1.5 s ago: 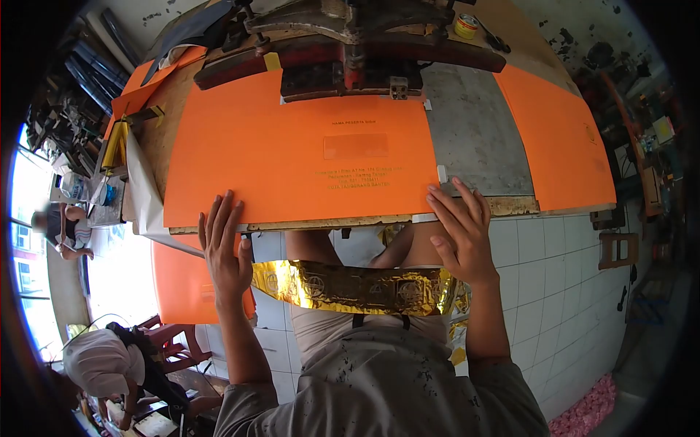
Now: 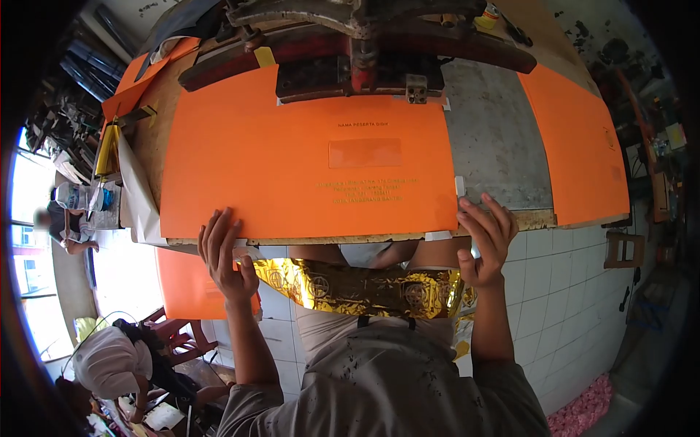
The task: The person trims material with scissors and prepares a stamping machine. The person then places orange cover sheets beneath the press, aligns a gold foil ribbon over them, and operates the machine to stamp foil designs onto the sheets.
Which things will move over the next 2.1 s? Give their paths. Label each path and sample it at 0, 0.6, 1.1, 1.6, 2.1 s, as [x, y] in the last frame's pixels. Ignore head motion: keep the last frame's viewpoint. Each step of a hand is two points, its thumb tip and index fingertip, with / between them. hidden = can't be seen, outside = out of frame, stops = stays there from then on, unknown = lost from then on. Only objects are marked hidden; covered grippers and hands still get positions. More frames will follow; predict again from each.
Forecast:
right hand: [463, 247]/[460, 214] [446, 249]/[451, 222] [452, 256]/[457, 224] [448, 253]/[451, 226] [449, 253]/[452, 228]

